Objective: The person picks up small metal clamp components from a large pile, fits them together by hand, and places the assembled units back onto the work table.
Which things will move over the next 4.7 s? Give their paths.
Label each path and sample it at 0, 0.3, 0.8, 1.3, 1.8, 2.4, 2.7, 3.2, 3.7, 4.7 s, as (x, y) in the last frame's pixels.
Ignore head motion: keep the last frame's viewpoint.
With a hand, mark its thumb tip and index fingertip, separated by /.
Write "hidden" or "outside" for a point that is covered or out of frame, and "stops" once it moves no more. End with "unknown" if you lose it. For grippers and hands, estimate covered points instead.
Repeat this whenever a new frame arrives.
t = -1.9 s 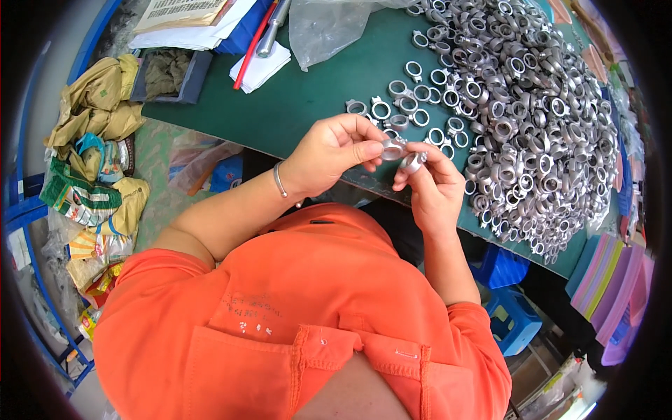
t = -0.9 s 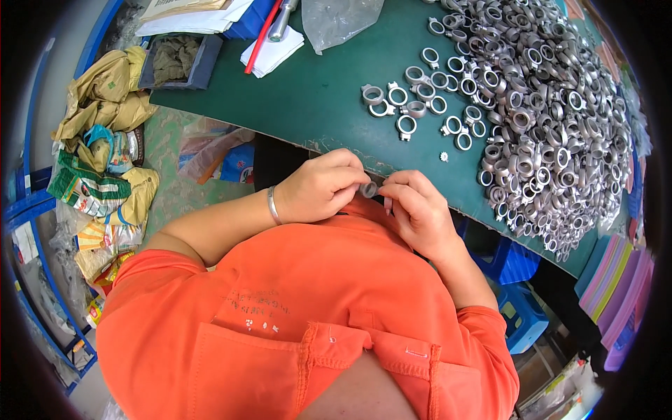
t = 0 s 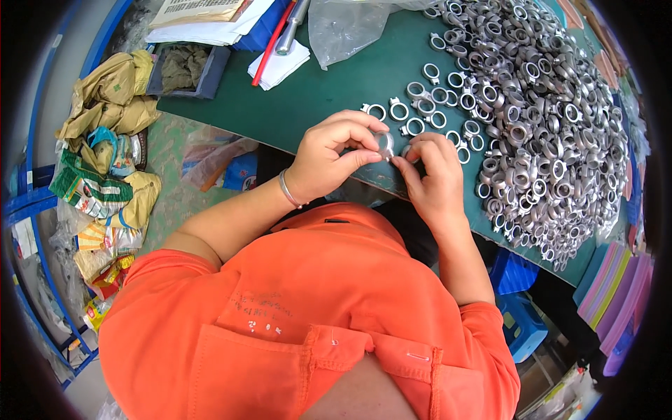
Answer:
silver metal clamp ring: (384, 145) (379, 154) (393, 165) (392, 170) hidden hidden hidden hidden hidden hidden
silver metal clamp ring: (407, 153) (405, 161) (414, 167) (412, 172) hidden hidden hidden hidden hidden hidden
silver metal clamp ring: (376, 112) (376, 112) (376, 112) (376, 112) (376, 112) (367, 131) (396, 155) (394, 164) (368, 196) hidden
silver metal clamp ring: (414, 127) (414, 127) (414, 127) (414, 127) (414, 127) (415, 155) (415, 161) (418, 161) (383, 203) hidden
silver metal clamp ring: (399, 110) (399, 110) (399, 110) (399, 110) (399, 110) (399, 110) (399, 110) (399, 110) (399, 110) (406, 143)
silver metal clamp ring: (437, 120) (437, 120) (437, 120) (437, 120) (437, 120) (437, 120) (437, 120) (437, 120) (437, 120) (426, 155)
left hand: (373, 155)/(377, 146) (378, 163)/(382, 140) (376, 163)/(384, 159) (377, 173)/(382, 169) (368, 189)/(371, 184) (369, 135)/(370, 113) (382, 168)/(396, 139) (381, 174)/(394, 154) (357, 201)/(368, 193) (394, 156)/(407, 133)
right hand: (402, 161)/(413, 153) (406, 175)/(422, 150) (430, 158)/(417, 152) (428, 162)/(416, 158) (400, 185)/(396, 175) (408, 168)/(427, 140) (412, 175)/(436, 137) (424, 157)/(415, 147) (401, 211)/(388, 198) (424, 167)/(427, 158)

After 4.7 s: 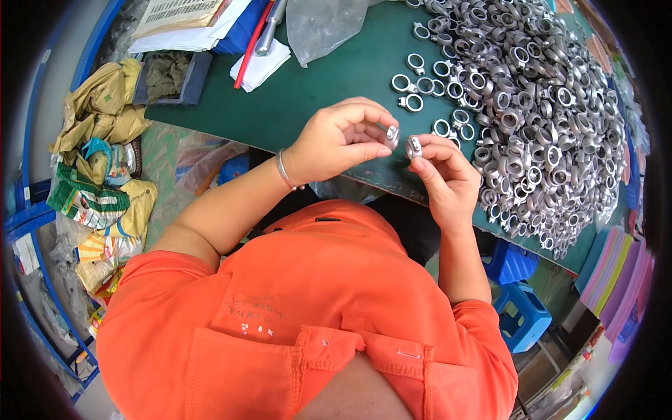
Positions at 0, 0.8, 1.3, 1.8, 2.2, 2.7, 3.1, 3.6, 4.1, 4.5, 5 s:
silver metal clamp ring: (392, 136) (368, 165) hidden hidden hidden hidden hidden hidden hidden hidden hidden
silver metal clamp ring: (414, 148) (417, 167) hidden hidden hidden hidden hidden hidden hidden hidden hidden
silver metal clamp ring: (400, 83) (400, 83) (400, 83) (391, 111) (384, 145) (385, 153) (345, 209) hidden hidden hidden hidden
silver metal clamp ring: (413, 102) (413, 102) (413, 102) (412, 131) (411, 146) (405, 154) hidden hidden hidden hidden hidden
silver metal clamp ring: (441, 128) (441, 128) (441, 128) (441, 128) (441, 128) (441, 128) (441, 128) (446, 131) (390, 147) (395, 153) (395, 165)
silver metal clamp ring: (451, 145) (451, 145) (451, 145) (451, 145) (451, 145) (451, 145) (451, 145) (451, 148) (422, 159) (412, 163) (410, 172)
left hand: (381, 150)/(393, 126) (363, 157)/(376, 152) (348, 195)/(357, 190) (387, 116)/(395, 98) (376, 157)/(379, 144) (375, 168)/(379, 159) (344, 216)/(352, 202) (415, 145)/(438, 139) (392, 156)/(403, 135) (379, 154)/(393, 137) (385, 176)/(398, 143)
right hand: (413, 160)/(416, 150) (417, 163)/(411, 154) (396, 192)/(389, 180) (409, 144)/(415, 131) (400, 158)/(414, 142) (406, 159)/(410, 145) (379, 209)/(368, 208) (444, 157)/(454, 152) (416, 174)/(438, 163) (412, 179)/(430, 154) (409, 168)/(405, 154)

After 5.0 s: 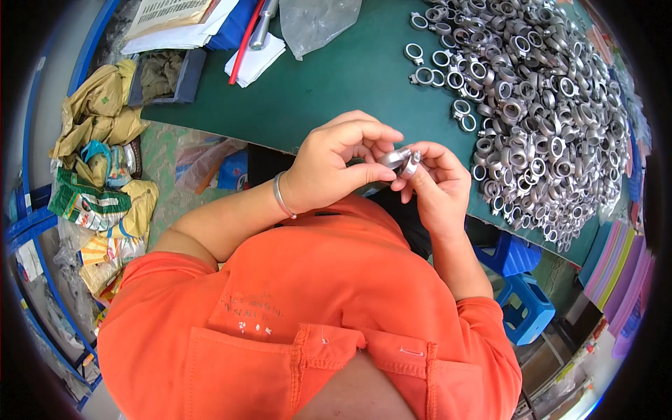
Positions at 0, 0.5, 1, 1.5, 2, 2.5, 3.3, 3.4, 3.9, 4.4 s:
silver metal clamp ring: (411, 165) (416, 161) (364, 196) hidden hidden hidden hidden hidden hidden hidden
silver metal clamp ring: hidden hidden hidden hidden hidden (391, 145) (389, 134) (390, 132) (389, 154) (369, 194)
silver metal clamp ring: hidden hidden hidden hidden hidden (410, 120) (431, 139) (438, 141) (401, 157) hidden
left hand: (385, 170)/(398, 136) (375, 149)/(390, 137) (346, 201)/(353, 193) (424, 98)/(457, 68) (375, 136)/(401, 80) (383, 156)/(391, 137) (385, 134)/(388, 123) (383, 131)/(387, 123) (382, 161)/(396, 139) (360, 188)/(367, 175)
right hand: (410, 161)/(405, 146) (417, 155)/(412, 139) (387, 200)/(381, 186) (420, 115)/(433, 80) (394, 130)/(394, 94) (409, 128)/(416, 109) (426, 156)/(432, 149) (431, 153)/(438, 147) (397, 174)/(416, 161) (389, 197)/(391, 190)

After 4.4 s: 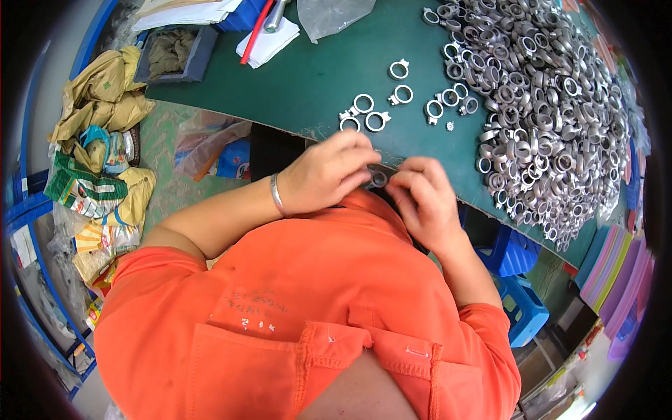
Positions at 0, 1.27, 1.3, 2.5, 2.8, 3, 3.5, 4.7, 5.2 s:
silver metal clamp ring: (349, 125) (365, 181) (366, 177) hidden hidden hidden hidden hidden hidden
silver metal clamp ring: (362, 104) (376, 188) (377, 183) hidden hidden hidden hidden hidden hidden
silver metal clamp ring: (375, 122) (375, 122) (375, 122) (364, 192) hidden hidden hidden hidden hidden
silver metal clamp ring: (402, 94) (402, 94) (402, 94) (383, 192) hidden hidden hidden hidden hidden
silver metal clamp ring: (399, 69) (399, 69) (399, 69) (399, 69) (399, 69) (403, 69) (396, 114) hidden hidden
silver metal clamp ring: (434, 109) (434, 109) (434, 109) (434, 109) (434, 109) (432, 111) (426, 128) hidden hidden
silver metal clamp ring: (459, 91) (459, 91) (459, 91) (459, 91) (459, 91) (459, 91) (459, 91) (395, 122) (395, 142)
silver metal clamp ring: (469, 105) (469, 105) (469, 105) (469, 105) (469, 105) (469, 105) (469, 105) (426, 127) (410, 148)
left hand: (368, 174)/(375, 160) (358, 190)/(361, 186) (358, 189)/(362, 183) (355, 204)/(350, 192) (383, 139)/(384, 129) (405, 81)/(399, 61) (384, 126)/(396, 100) (393, 128)/(395, 117) (384, 149)/(383, 145)
right hand: (396, 185)/(398, 177) (394, 193)/(394, 179) (395, 190)/(395, 177) (388, 202)/(388, 182) (428, 138)/(428, 124) (425, 118)/(438, 103) (439, 132)/(432, 113) (428, 131)/(435, 121) (407, 145)/(401, 132)

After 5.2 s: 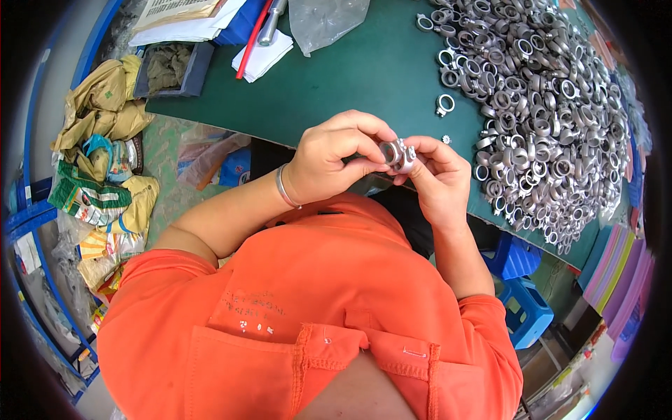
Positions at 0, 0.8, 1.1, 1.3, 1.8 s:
silver metal clamp ring: (445, 104) (445, 104) (408, 108) (382, 112) (378, 127)
handful of silver clamp rings: hidden hidden (456, 63) (446, 66) (412, 134)
left hand: (380, 161)/(378, 157) (420, 139)/(434, 128) (430, 121)/(434, 107) (394, 129)/(391, 110) (362, 122)/(369, 106)
right hand: (403, 156)/(396, 143) (454, 147)/(452, 137) (447, 81)/(461, 58) (417, 87)/(435, 65) (403, 144)/(411, 127)

